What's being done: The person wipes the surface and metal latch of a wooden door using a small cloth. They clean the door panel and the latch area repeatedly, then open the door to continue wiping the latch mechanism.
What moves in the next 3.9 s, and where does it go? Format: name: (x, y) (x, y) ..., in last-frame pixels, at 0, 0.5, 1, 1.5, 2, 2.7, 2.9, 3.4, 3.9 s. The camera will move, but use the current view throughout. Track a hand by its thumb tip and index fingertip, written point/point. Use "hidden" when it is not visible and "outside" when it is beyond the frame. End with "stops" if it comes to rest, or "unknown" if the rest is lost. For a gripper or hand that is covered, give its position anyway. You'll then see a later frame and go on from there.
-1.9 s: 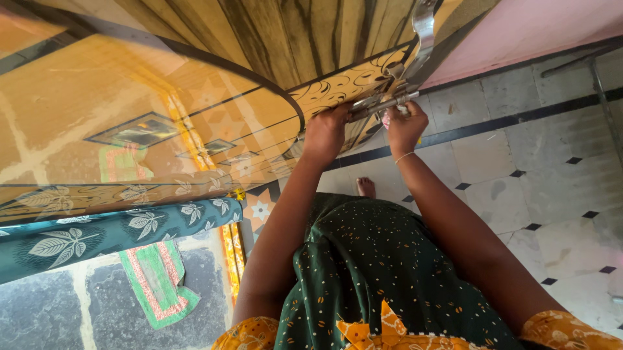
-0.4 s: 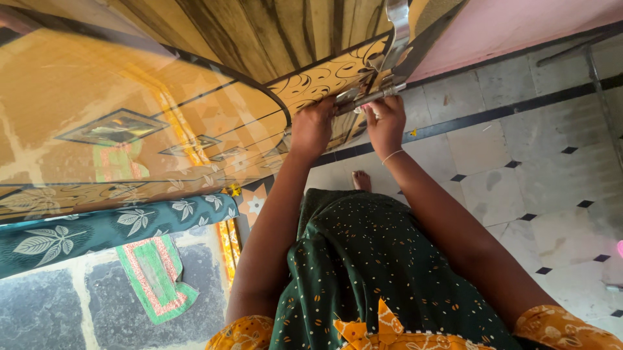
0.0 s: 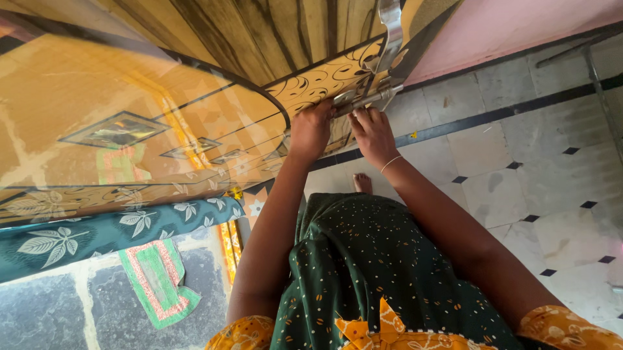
small pink and white cloth: (360, 110) (380, 134) (363, 123) (420, 94) (369, 164) (358, 172) (357, 171) (363, 162) (370, 153)
metal sliding latch bolt with flat handle: (369, 99) (366, 102) (367, 101) (370, 99) (354, 101) (354, 110) (356, 107) (357, 105) (356, 95)
left hand: (331, 112)/(334, 105) (328, 114)/(332, 108) (331, 114)/(333, 104) (337, 114)/(335, 106) (334, 127)/(344, 110) (338, 146)/(347, 122) (335, 143)/(347, 120) (360, 158)/(339, 130) (382, 160)/(344, 147)
right hand: (356, 126)/(350, 113) (393, 126)/(386, 124) (364, 123)/(360, 121) (434, 84)/(427, 82) (352, 138)/(348, 141) (345, 139)/(342, 138) (347, 137)/(342, 133) (349, 129)/(350, 139) (349, 119)/(356, 132)

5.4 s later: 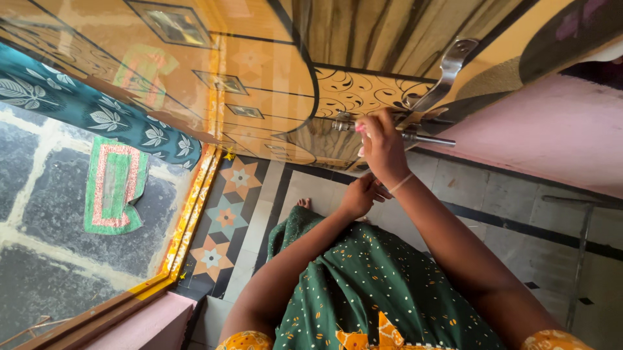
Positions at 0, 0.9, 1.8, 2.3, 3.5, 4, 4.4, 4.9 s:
small pink and white cloth: (361, 135) (360, 133) (382, 155) (399, 161) hidden hidden hidden (373, 170)
metal sliding latch bolt with flat handle: (394, 134) (404, 140) (407, 140) (399, 140) (394, 139) stops
left hand: (379, 181)/(383, 184) (382, 186)/(386, 190) (386, 192)/(388, 194) (385, 200)/(387, 197) (355, 139)/(362, 133) (355, 138)/(363, 134) (353, 135)/(363, 135) (367, 153)/(371, 150)
right hand: (363, 133)/(360, 127) (356, 137)/(356, 135) (388, 149)/(381, 139) (388, 161)/(403, 133) (380, 157)/(389, 128) stops

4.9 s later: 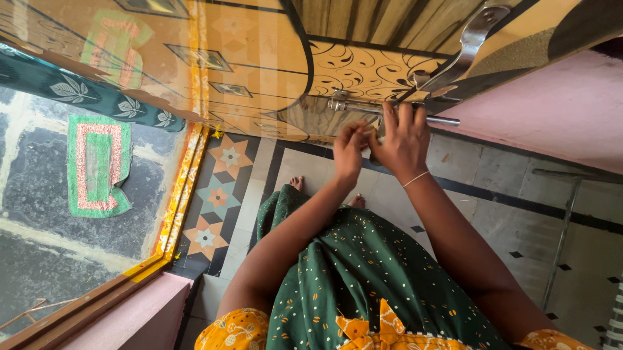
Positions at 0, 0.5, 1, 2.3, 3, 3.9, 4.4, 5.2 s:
small pink and white cloth: (368, 148) (351, 118) (370, 144) (425, 117) (362, 120) (377, 163) (382, 157) (387, 124)
metal sliding latch bolt with flat handle: (389, 113) (394, 112) (391, 115) (384, 112) (385, 107) (386, 113) (365, 110) (372, 114)
left hand: (360, 130)/(365, 126) (376, 161)/(376, 158) (372, 155)/(376, 161) (370, 151)/(373, 157) (370, 153)/(371, 159) (361, 155)/(357, 153) (344, 152)/(335, 139) (346, 159)/(343, 139)
right hand: (372, 132)/(386, 99) (355, 121)/(350, 101) (380, 151)/(373, 136) (433, 129)/(434, 114) (390, 121)/(371, 106) (370, 161)/(365, 160) (389, 163)/(385, 151) (379, 120)/(379, 123)

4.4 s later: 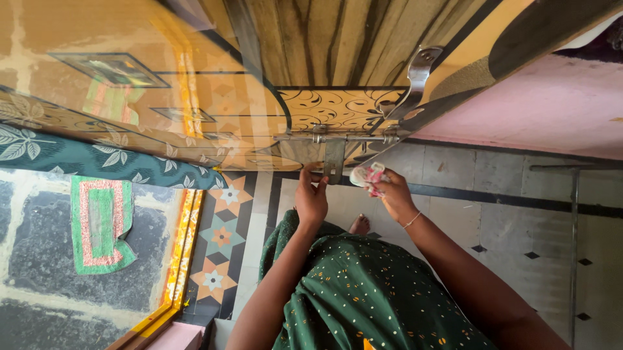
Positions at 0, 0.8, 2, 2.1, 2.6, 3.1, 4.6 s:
small pink and white cloth: (368, 177) (366, 146) hidden hidden (384, 166) (366, 162) (342, 158)
left hand: (326, 179)/(316, 167) (329, 186)/(324, 166) (307, 164)/(312, 134) (306, 165)/(312, 135) (309, 166)/(312, 134) (309, 168)/(312, 133) (310, 173)/(317, 138)
right hand: (376, 182)/(371, 171) (358, 143)/(358, 146) (355, 158)/(354, 152) (352, 159)/(354, 157) (383, 169)/(383, 158) (371, 160)/(368, 154) (348, 154)/(344, 151)

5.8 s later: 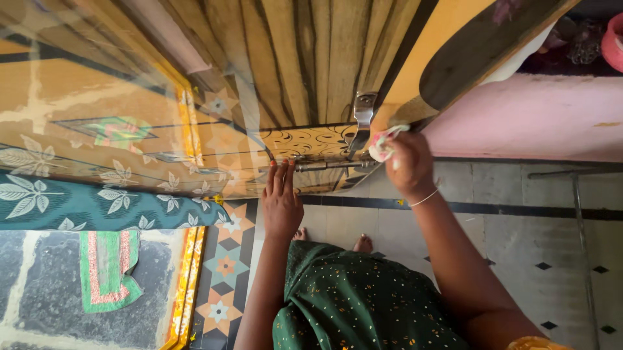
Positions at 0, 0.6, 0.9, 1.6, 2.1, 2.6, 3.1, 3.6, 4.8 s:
small pink and white cloth: (386, 143) (380, 123) (431, 94) (462, 30) (359, 90) (243, 74) (286, 90) (295, 108) (290, 91)
left hand: (293, 194)/(290, 164) (292, 193)/(290, 163) (290, 194)/(288, 164) (296, 203)/(296, 172) (299, 202)/(301, 173) (299, 205)/(307, 174) (305, 208)/(314, 184) (304, 196)/(313, 172) (260, 212)/(266, 198)
right hand: (386, 142)/(388, 137) (367, 140)/(363, 125) (413, 112)/(444, 81) (400, 85)/(491, 28) (320, 123)/(383, 61) (220, 121)/(254, 58) (251, 128)/(303, 76) (278, 130)/(306, 92) (283, 109)/(303, 78)

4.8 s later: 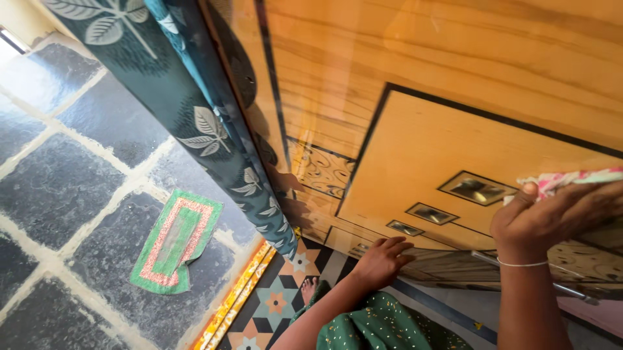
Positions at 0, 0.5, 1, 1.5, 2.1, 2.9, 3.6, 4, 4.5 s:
small pink and white cloth: (560, 182) (446, 173) (457, 181) (386, 162) (310, 141) (350, 135) (248, 133) (358, 178) (448, 220)
left hand: (399, 266)/(414, 255) (404, 238)/(413, 211) (433, 227)/(449, 211) (432, 163)/(438, 130) (321, 146)/(294, 122) (357, 135)/(351, 98) (257, 136)/(227, 116) (365, 177)/(345, 159) (440, 220)/(452, 200)
right hand: (533, 192)/(594, 179) (426, 183)/(463, 159) (454, 188)/(457, 181) (558, 235)/(622, 216) (540, 243)/outside (548, 258)/(591, 266) (560, 268)/(601, 279) (568, 268)/outside (552, 258)/outside

